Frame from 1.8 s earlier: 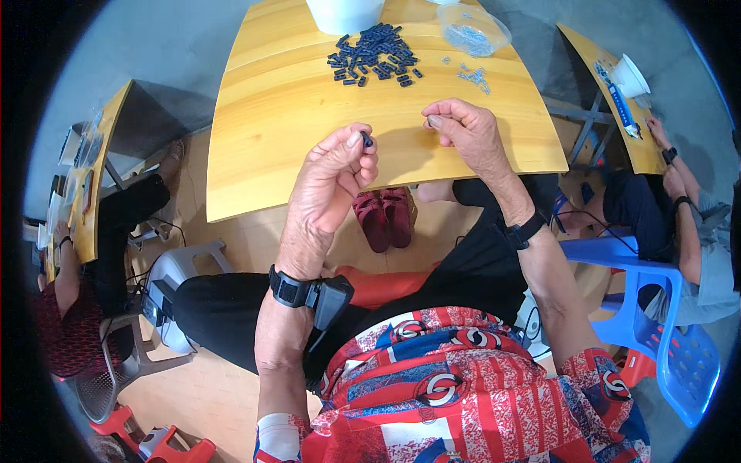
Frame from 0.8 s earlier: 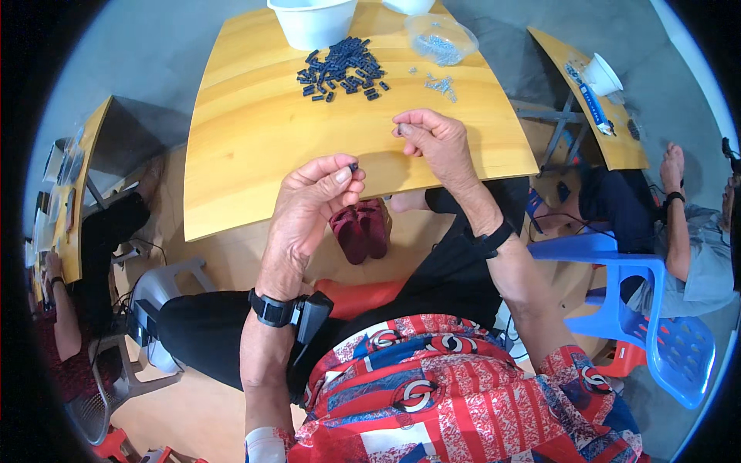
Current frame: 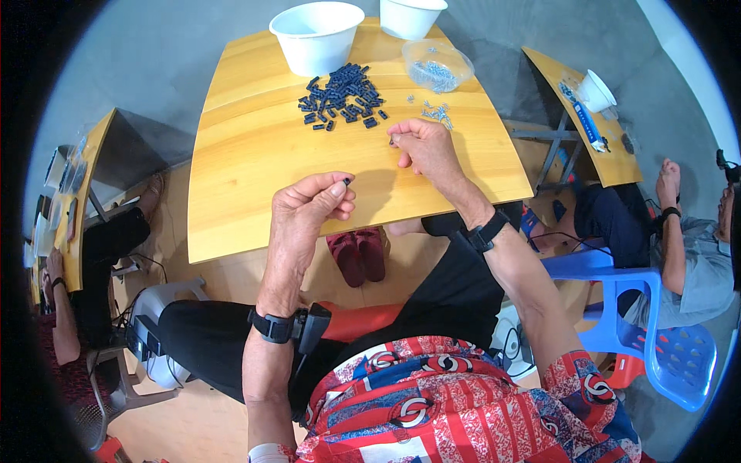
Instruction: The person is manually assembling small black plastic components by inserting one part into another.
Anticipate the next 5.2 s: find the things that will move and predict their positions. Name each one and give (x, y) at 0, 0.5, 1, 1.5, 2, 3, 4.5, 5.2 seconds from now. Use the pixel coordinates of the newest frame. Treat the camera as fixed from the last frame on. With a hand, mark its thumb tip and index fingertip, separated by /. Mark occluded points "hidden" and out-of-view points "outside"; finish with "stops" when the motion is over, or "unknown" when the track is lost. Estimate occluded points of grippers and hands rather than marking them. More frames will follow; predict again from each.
black plastic housing piece: (346, 182) (351, 164) (356, 160) (356, 160) (356, 165) (365, 166) (364, 159) (362, 158)
small black plastic insert: (393, 141) (392, 133) (389, 141) (372, 141) (384, 140) (405, 138) stops
left hand: (339, 186)/(347, 180) (344, 169)/(352, 166) (349, 164)/(354, 161) (351, 164)/(355, 160) (350, 167)/(355, 163) (359, 170)/(361, 166) (359, 164)/(363, 164) (356, 163)/(359, 159)
right hand: (395, 140)/(390, 138) (396, 134)/(390, 132) (391, 141)/(386, 141) (375, 142)/(368, 141) (382, 143)/(380, 143) (419, 99)/(415, 102) (403, 130)/(402, 128) (386, 157)/(383, 154)

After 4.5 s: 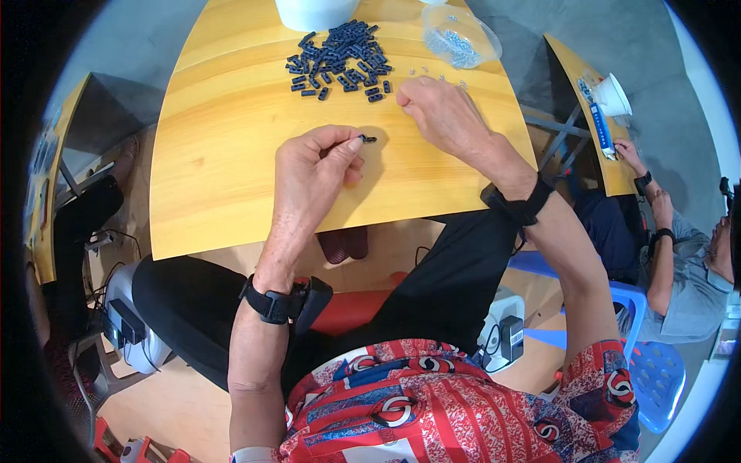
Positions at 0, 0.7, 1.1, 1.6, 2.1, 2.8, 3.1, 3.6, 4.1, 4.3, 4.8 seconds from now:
black plastic housing piece: (361, 138) (360, 137) (362, 137) (363, 139) (364, 139) (366, 147) (362, 150) (359, 155) (355, 154) stops
tiny metal spring: hidden hidden (395, 127) (383, 132) (379, 137) (371, 148) (368, 150) (364, 156) stops
left hand: (355, 144)/(359, 143) (351, 142)/(355, 137) (353, 145)/(358, 140) (355, 146)/(359, 141) (356, 146)/(360, 141) (355, 153)/(361, 148) (350, 154)/(354, 149) (347, 159)/(350, 155) stops
right hand: (411, 105)/(410, 102) (390, 138)/(385, 133) (394, 127)/(387, 124) (388, 134)/(377, 127) (386, 138)/(375, 125) (378, 148)/(372, 130) (377, 152)/(371, 133) (374, 157)/(369, 134) (371, 158)/(370, 125) (372, 159)/(371, 126) unknown

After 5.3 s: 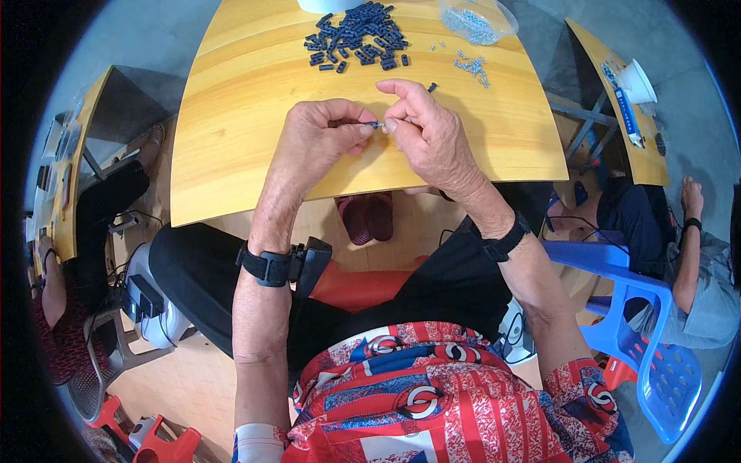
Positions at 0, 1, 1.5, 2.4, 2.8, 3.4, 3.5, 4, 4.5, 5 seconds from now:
black plastic housing piece: (372, 124) (374, 126) (376, 118) (377, 113) (369, 115) (368, 104) (368, 106) (372, 112) (379, 119) (379, 122)
small black plastic insert: (432, 87) (432, 87) (432, 87) (432, 87) (432, 87) (429, 86) (426, 85) (413, 98) (387, 111) (385, 118)
left hand: (367, 132)/(371, 124) (370, 133)/(372, 125) (369, 127)/(372, 119) (371, 119)/(375, 120) (369, 121)/(374, 117) (360, 111)/(368, 110) (360, 111)/(368, 112) (360, 115)/(371, 114) (370, 123)/(377, 126) (375, 129)/(381, 126)
right hand: (391, 123)/(386, 94) (388, 125)/(382, 97) (389, 118)/(388, 96) (396, 120)/(388, 113) (388, 125)/(378, 118) (438, 87)/(438, 81) (436, 89)/(435, 85) (422, 103)/(420, 100) (402, 114)/(399, 109) (404, 117)/(395, 112)

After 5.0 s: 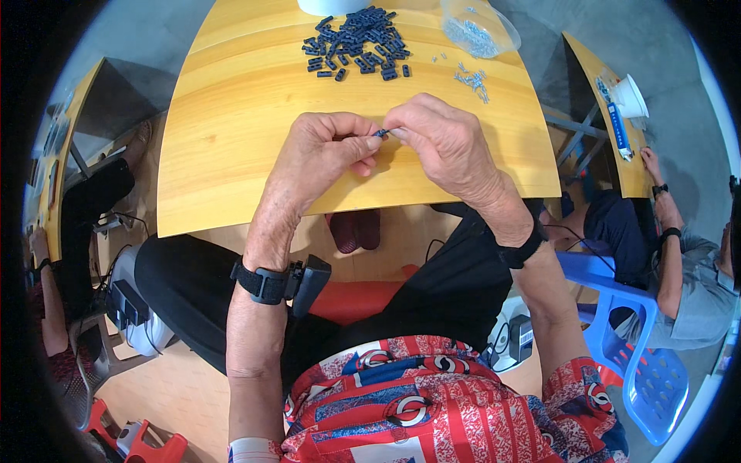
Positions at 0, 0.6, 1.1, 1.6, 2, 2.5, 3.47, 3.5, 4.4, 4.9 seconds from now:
small black plastic insert: (387, 132) (384, 139) (383, 128) (386, 127) (384, 126) (383, 124) (373, 114) (373, 114) (376, 120) (374, 122)
left hand: (374, 142)/(379, 139) (373, 149)/(378, 148) (372, 142)/(381, 142) (372, 140)/(380, 136) (372, 149)/(378, 149) (372, 137)/(379, 139) (362, 124)/(373, 122) (362, 124)/(373, 121) (366, 132)/(377, 134) (369, 139)/(378, 144)
right hand: (406, 131)/(396, 126) (397, 140)/(389, 134) (395, 132)/(388, 124) (395, 128)/(388, 117) (400, 138)/(378, 137) (394, 130)/(390, 118) (386, 119)/(379, 113) (385, 119)/(379, 114) (377, 142)/(382, 116) (373, 147)/(377, 117)

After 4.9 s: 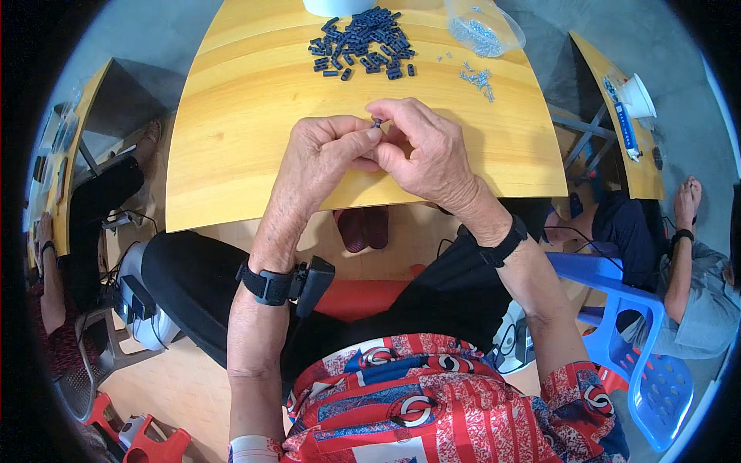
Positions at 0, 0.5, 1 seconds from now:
black plastic housing piece: (376, 127) (378, 135) (377, 143)
left hand: (373, 137)/(383, 143) (373, 146)/(374, 150) (373, 147)/(381, 165)
right hand: (378, 146)/(382, 116) (366, 156)/(389, 140) (374, 155)/(394, 148)

